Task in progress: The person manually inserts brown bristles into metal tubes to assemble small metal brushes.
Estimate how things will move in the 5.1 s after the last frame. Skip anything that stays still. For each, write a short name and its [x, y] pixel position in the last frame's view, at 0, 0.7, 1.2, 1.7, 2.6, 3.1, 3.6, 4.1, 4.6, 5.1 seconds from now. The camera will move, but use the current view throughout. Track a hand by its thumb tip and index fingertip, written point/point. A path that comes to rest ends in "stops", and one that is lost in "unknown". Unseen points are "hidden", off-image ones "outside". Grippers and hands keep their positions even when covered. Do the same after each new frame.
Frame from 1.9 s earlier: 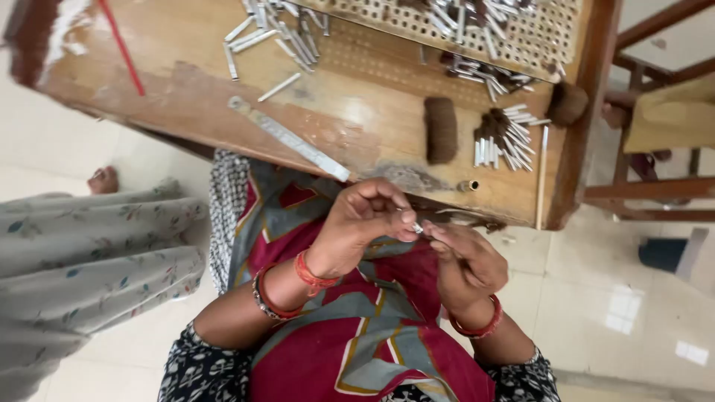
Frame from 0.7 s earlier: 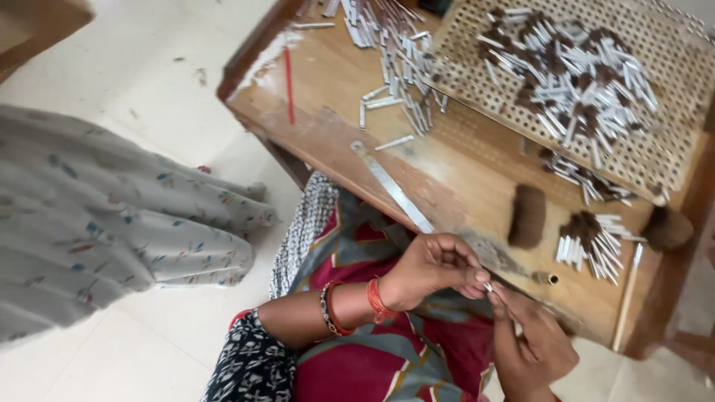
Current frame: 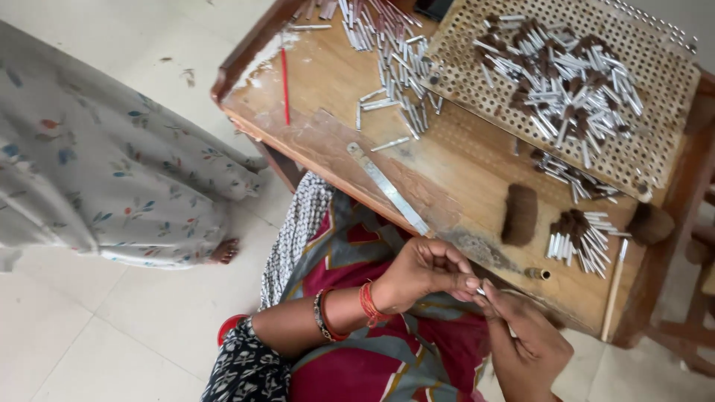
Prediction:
small silver metal tube: [479, 291] [473, 284] [473, 279] [480, 286] [456, 239] [470, 240] [482, 250] [487, 261] [489, 261] [495, 277]
wooden stick with metal tip: [613, 290] [613, 290] [613, 290] [613, 290] [599, 276] [599, 283] [503, 316] [496, 316] [610, 280] [605, 277]
left hand: [469, 281]/[471, 278] [460, 278]/[459, 271] [462, 272]/[459, 264] [464, 278]/[462, 273] [455, 242]/[457, 234] [468, 242]/[469, 235] [479, 248]/[479, 242] [482, 264]/[479, 253] [488, 274]/[493, 261] [489, 286]/[493, 275]
right hand: [488, 301]/[494, 281] [484, 298]/[495, 279] [460, 302]/[490, 278] [475, 308]/[501, 285] [604, 271]/[634, 256] [613, 290]/[656, 269] [515, 312]/[514, 285] [505, 308]/[509, 283] [605, 290]/[624, 270] [498, 284]/[503, 278]

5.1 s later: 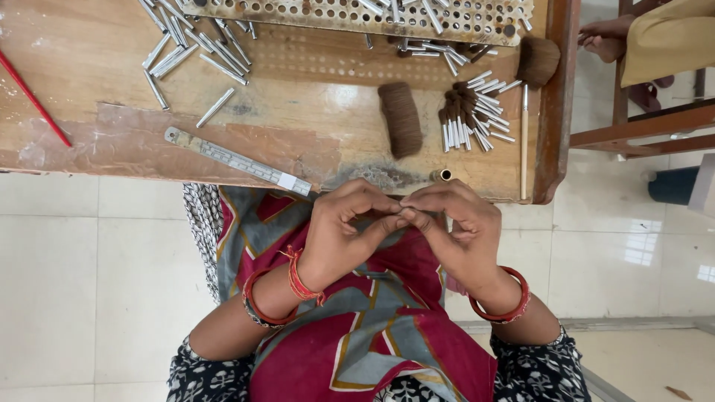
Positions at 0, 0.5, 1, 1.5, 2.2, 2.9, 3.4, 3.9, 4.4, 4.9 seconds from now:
small silver metal tube: [402, 209] [402, 213] [378, 220] [326, 207] [309, 200] [353, 220] [386, 222] [487, 139] hidden hidden
long flat bundle of brown bristles: [400, 119] [400, 119] [400, 119] [400, 119] [400, 119] [400, 119] [400, 119] [408, 124] [420, 142] [413, 140]
left hand: [400, 220]/[398, 208] [396, 227]/[397, 211] [374, 240]/[361, 234] [269, 206]/[262, 181] [258, 212]/[263, 184] [342, 222]/[341, 212] [387, 240]/[383, 230] [407, 131]/[404, 93] [424, 145]/[428, 95] [401, 177]/[391, 120]
right hand: [408, 214]/[410, 206] [410, 215]/[411, 210] [384, 227]/[386, 220] [336, 215]/[329, 202] [323, 214]/[310, 201] [359, 233]/[360, 221] [393, 223]/[396, 222] [499, 122]/[508, 105] [464, 180]/[466, 150] [486, 190]/[457, 113]

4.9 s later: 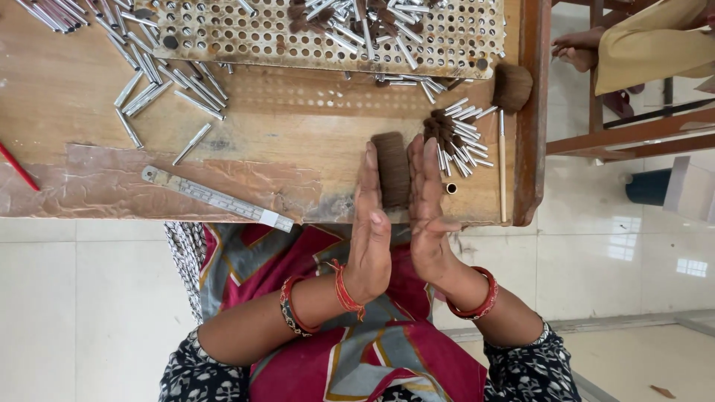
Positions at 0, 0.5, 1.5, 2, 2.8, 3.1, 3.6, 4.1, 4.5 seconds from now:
long flat bundle of brown bristles: [391, 170] [395, 170] [397, 168] [390, 151] [392, 156] [394, 166] [401, 168] [400, 161] [391, 157]
small tuft of brown bristles: hidden hidden [404, 194] [395, 211] [400, 210] [397, 216] [398, 217] [391, 218] [389, 218]
left hand: [378, 212]/[368, 153] [386, 214]/[390, 161] [388, 192]/[391, 180] [387, 186]/[381, 150] [403, 187]/[389, 118] [395, 202]/[417, 118] [395, 205]/[422, 118] [391, 194]/[416, 117] [385, 189]/[384, 125]
right hand: [461, 224]/[433, 142] [411, 212]/[403, 177] [410, 201]/[409, 183] [410, 221]/[407, 210] [433, 224]/[408, 209] [406, 224]/[404, 216] [409, 220]/[403, 215] [405, 225]/[403, 219] [405, 227]/[396, 215]

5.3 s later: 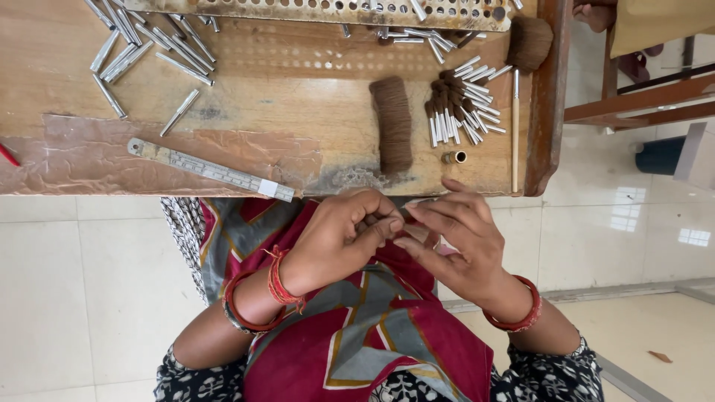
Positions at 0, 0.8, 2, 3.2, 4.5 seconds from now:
small brass cylinder cup: [456, 157] [468, 165] [413, 212] [420, 191] [419, 189]
small tuft of brown bristles: [407, 227] [485, 203] [427, 203] [424, 191] [421, 204]
left hand: [395, 224]/[393, 224] [461, 178]/[461, 155] [406, 224]/[405, 190] [422, 206]/[410, 181] [413, 221]/[413, 210]
right hand: [402, 235]/[410, 212] [487, 203]/[497, 198] [419, 233]/[428, 201] [428, 203]/[425, 180] [440, 207]/[437, 201]

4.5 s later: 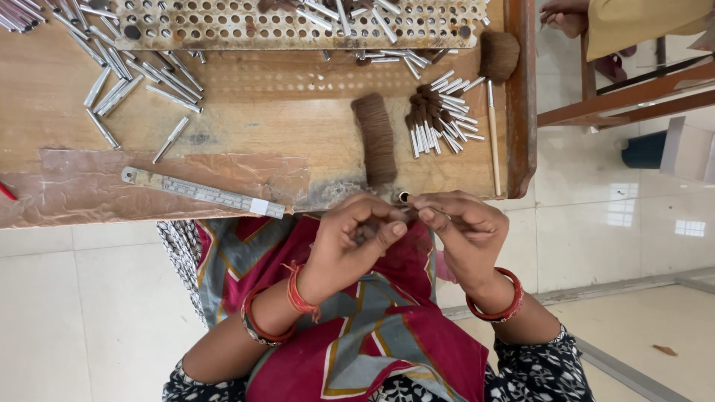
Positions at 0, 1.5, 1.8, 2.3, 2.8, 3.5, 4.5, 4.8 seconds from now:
small tuft of brown bristles: [407, 212] [385, 246] [393, 237] [392, 231] [404, 234] [402, 244] [405, 240] [399, 238]
small silver metal tube: [122, 96] [122, 96] [122, 96] [134, 104] [384, 233] [388, 239] [380, 231] [377, 232]
left hand: [400, 229]/[400, 218] [377, 253]/[384, 252] [174, 144]/[173, 134] [140, 117]/[122, 110] [363, 229]/[370, 219] [368, 232]/[372, 228] [362, 230]/[360, 221] [361, 231]/[359, 221]
right hand: [425, 214]/[423, 208] [401, 255]/[391, 243] [410, 246]/[408, 236] [407, 236]/[408, 223] [422, 241]/[421, 233] [408, 245]/[409, 235] [396, 251]/[404, 200] [413, 248]/[403, 227]

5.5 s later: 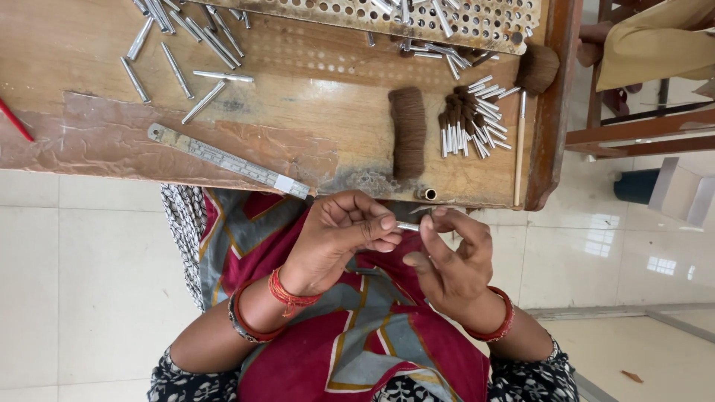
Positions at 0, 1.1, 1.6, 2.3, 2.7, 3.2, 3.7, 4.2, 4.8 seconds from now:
wooden stick with metal tip: [520, 148] [518, 145] [530, 155] [438, 233] [526, 178] [519, 150] stops
small tuft of brown bristles: [422, 229] hidden hidden hidden [404, 181] [411, 202] [410, 207] [407, 204] [328, 204]
small silver metal tube: [403, 226] [383, 191] [375, 176] [395, 193] [392, 187] [416, 203] [415, 207] [406, 215] [336, 214]
left hand: [381, 222]/[385, 217] [374, 196]/[380, 185] [365, 179]/[371, 171] [391, 198]/[388, 185] [394, 195]/[397, 178] [407, 221]/[409, 206] [408, 226]/[407, 213] [392, 229]/[383, 206] [282, 217]/[275, 200]
right hand: [404, 253]/[423, 226] [505, 156]/[526, 134] [533, 154]/[543, 125] [432, 229]/[422, 208] [526, 192]/[525, 149] [420, 211]/[422, 200] [422, 210]/[423, 206] [406, 226]/[413, 210] [351, 227]/[344, 207]

